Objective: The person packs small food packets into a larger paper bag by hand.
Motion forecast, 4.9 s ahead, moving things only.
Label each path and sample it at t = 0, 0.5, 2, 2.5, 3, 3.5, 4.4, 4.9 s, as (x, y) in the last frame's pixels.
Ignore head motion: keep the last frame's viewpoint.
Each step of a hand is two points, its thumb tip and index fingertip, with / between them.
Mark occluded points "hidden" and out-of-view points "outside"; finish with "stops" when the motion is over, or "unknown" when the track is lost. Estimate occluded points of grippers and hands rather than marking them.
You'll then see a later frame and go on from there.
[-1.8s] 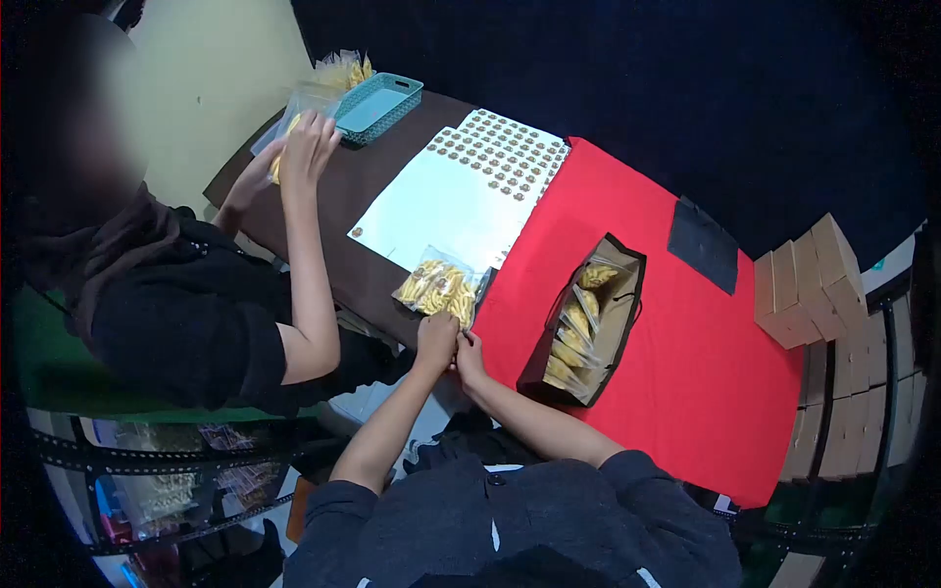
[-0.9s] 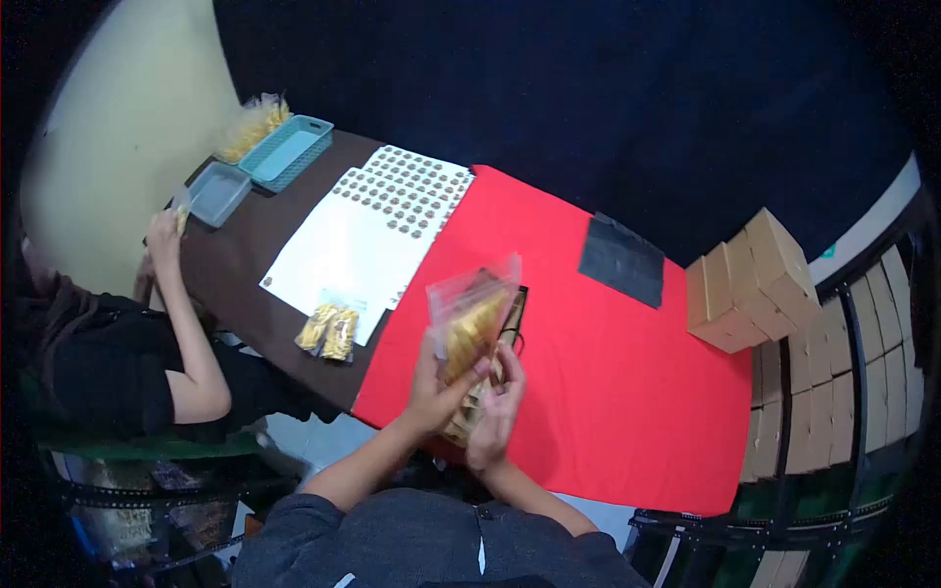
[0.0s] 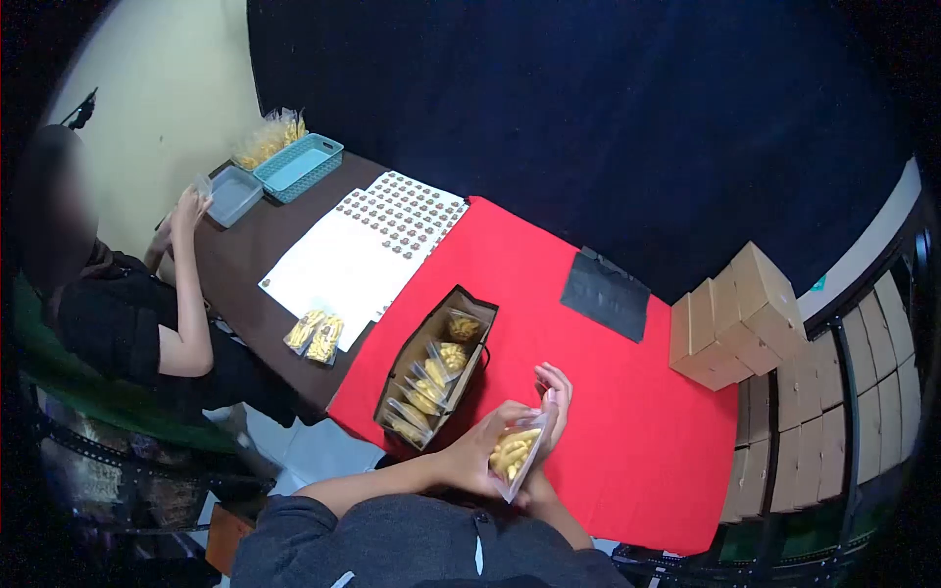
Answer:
clear zip packet of yellow snack sticks: (516, 453) (517, 443) (518, 443) (535, 473) (522, 436) (529, 443) (523, 427) (523, 429)
left hand: (521, 496)/(531, 409) (516, 469)/(525, 439) (517, 447)/(528, 433) (523, 445)/(539, 435) (520, 443)/(522, 428) (519, 430)/(539, 420) (515, 427)/(513, 412) (513, 432)/(510, 409)
right hand: (555, 390)/(536, 371) (542, 414)/(540, 413) (533, 434)/(560, 402) (568, 432)/(549, 424) (540, 429)/(551, 408) (566, 424)/(550, 418) (545, 429)/(525, 416) (533, 436)/(526, 416)

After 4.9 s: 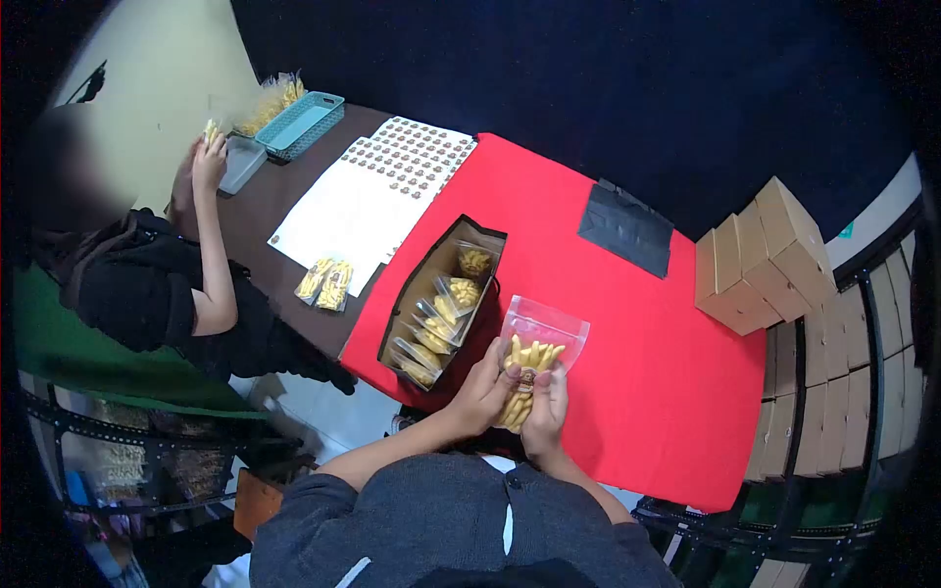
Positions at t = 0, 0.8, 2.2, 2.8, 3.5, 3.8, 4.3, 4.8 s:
clear zip packet of yellow snack sticks: (534, 363) (558, 358) (536, 356) (523, 378) (538, 350) (545, 361) (504, 413) (518, 354)
left hand: (521, 366)/(519, 341) (536, 379)/(522, 337) (540, 400)/(538, 335) (513, 364)/(526, 357) (536, 386)/(527, 338) (547, 402)/(543, 351) (498, 382)/(509, 381) (510, 384)/(508, 335)
right hand: (544, 371)/(538, 350) (585, 358)/(573, 348) (555, 374)/(545, 346) (549, 363)/(542, 361) (559, 360)/(552, 340) (558, 363)/(554, 347) (519, 384)/(506, 368) (554, 354)/(543, 326)

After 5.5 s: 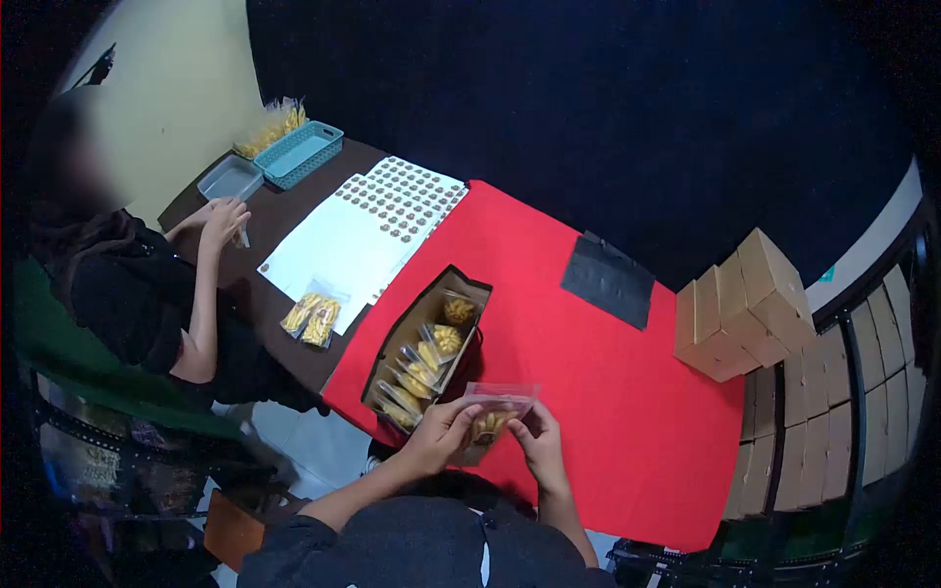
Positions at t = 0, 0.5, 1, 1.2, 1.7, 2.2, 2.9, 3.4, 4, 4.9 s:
clear zip packet of yellow snack sticks: (491, 420) (468, 414) (471, 413) (493, 426) (494, 428) (475, 429) (475, 394) (495, 433) (530, 383) (509, 387)
left hand: (473, 406)/(489, 401) (448, 391)/(471, 388) (453, 387)/(479, 387) (485, 404)/(502, 403) (502, 420)/(509, 412) (475, 405)/(488, 408) (485, 430)/(478, 381) (480, 409)/(495, 398) (522, 390)/(522, 366) (523, 410)/(519, 378)
right hand: (506, 419)/(509, 402) (484, 423)/(482, 414) (491, 421)/(485, 410) (532, 410)/(513, 397) (527, 408)/(508, 403) (501, 417)/(485, 407) (508, 404)/(488, 380) (514, 404)/(511, 403) (540, 382)/(537, 361) (531, 391)/(546, 364)

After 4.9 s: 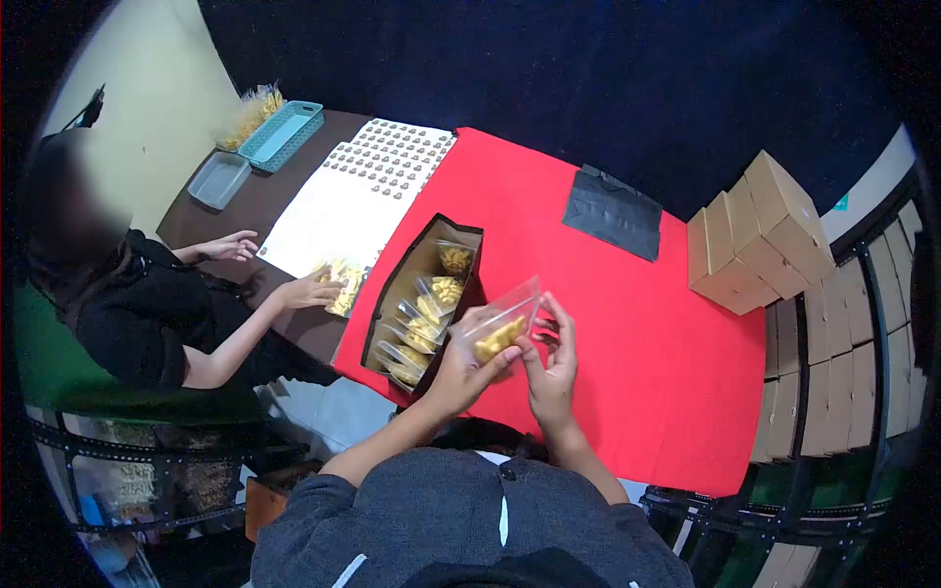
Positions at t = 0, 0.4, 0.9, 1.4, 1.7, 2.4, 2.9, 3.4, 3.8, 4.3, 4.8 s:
clear zip packet of yellow snack sticks: (500, 332) (497, 350) (480, 355) (509, 385) (470, 375) (391, 338) (364, 327) (357, 305) (382, 299) (402, 289) (402, 303)
left hand: (518, 356)/(511, 321) (493, 342)/(496, 331) (463, 337)/(479, 328) (513, 365)/(521, 342) (472, 341)/(476, 330) (408, 370)/(419, 324) (330, 309)/(328, 297) (354, 314)/(362, 277) (361, 292)/(387, 286) (379, 303)/(399, 279) (382, 318)/(396, 299)
right hand: (522, 335)/(538, 304) (529, 339)/(505, 346) (495, 357)/(489, 339) (541, 357)/(528, 364) (516, 364)/(502, 362) (409, 319)/(447, 270) (390, 303)/(385, 294) (388, 308)/(387, 287) (412, 304)/(413, 301) (415, 302)/(414, 307) (408, 307)/(408, 303)

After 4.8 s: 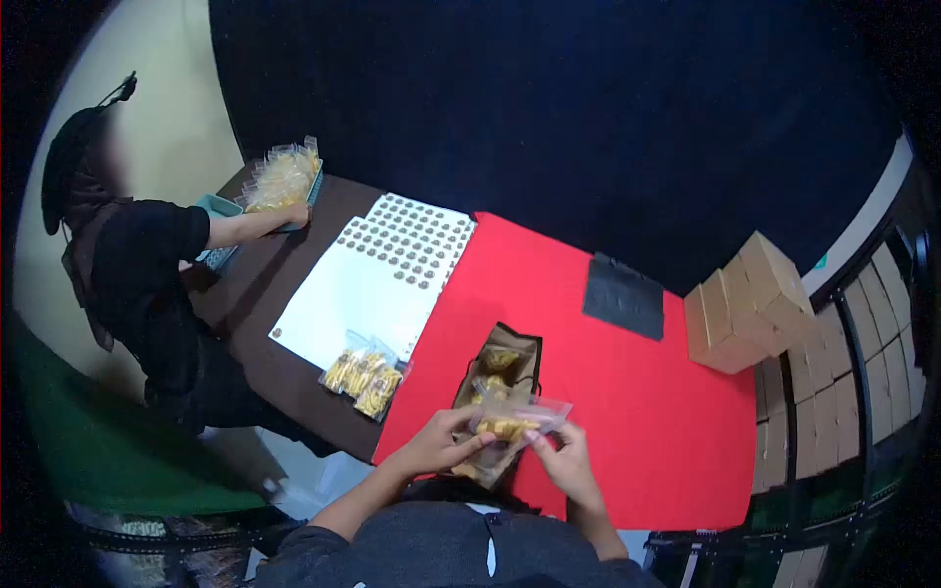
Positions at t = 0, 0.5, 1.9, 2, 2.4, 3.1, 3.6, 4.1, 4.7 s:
clear zip packet of yellow snack sticks: (513, 423) (529, 378) (496, 393) (496, 392) (502, 399) (511, 380) hidden hidden hidden
left hand: (491, 438)/(495, 416) (504, 452)/(500, 439) (472, 421)/(466, 382) (473, 425)/(470, 392) (470, 424)/(472, 397) (472, 427)/(471, 398) (473, 426)/(470, 398) (470, 425)/(465, 399) (468, 413)/(469, 400)
right hand: (528, 429)/(523, 424) (551, 395)/(554, 386) (496, 409)/(494, 375) (504, 406)/(501, 380) (517, 409)/(496, 398) (519, 383)/(526, 364) (523, 399)/(523, 377) (523, 403)/(516, 385) (495, 422)/(508, 388)

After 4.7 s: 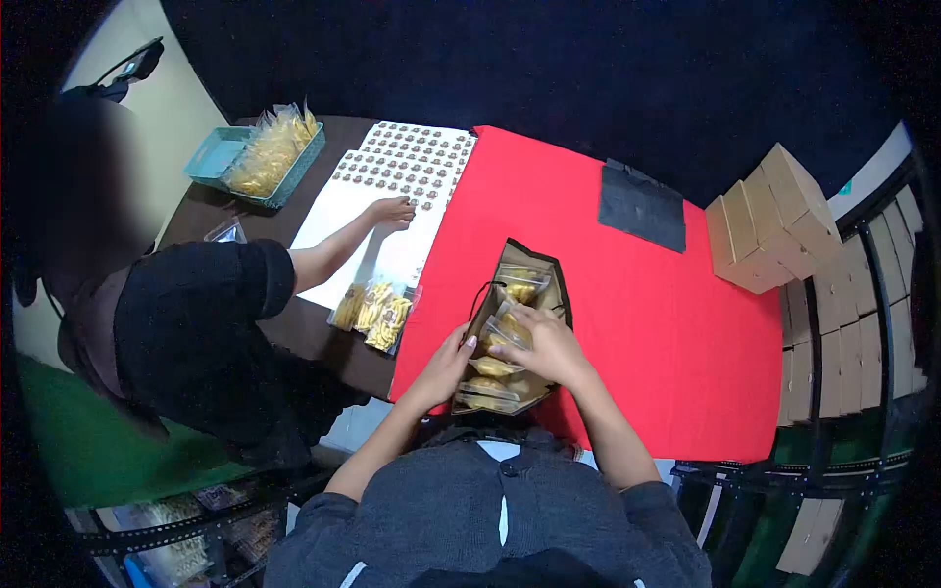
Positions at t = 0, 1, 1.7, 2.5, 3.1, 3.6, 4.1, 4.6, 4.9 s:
dark paper bag with cord handles: (512, 329) (511, 332) (511, 330) (511, 332) (509, 333) (511, 331) (519, 328) (489, 353) (415, 346)
left hand: (472, 339)/(474, 324) (470, 340)/(471, 326) (467, 339)/(471, 326) (465, 338)/(470, 325) (473, 344)/(474, 328) (432, 303)/(419, 268) (535, 412)/(539, 331) (399, 330)/(408, 299) (385, 325)/(412, 324)
right hand: (500, 348)/(514, 309) (487, 386)/(494, 371) (501, 376)/(503, 348) (497, 373)/(502, 338) (511, 292)/(513, 279) (567, 310)/(562, 303) (540, 354)/(548, 290) (488, 358)/(475, 304) (391, 343)/(374, 272)

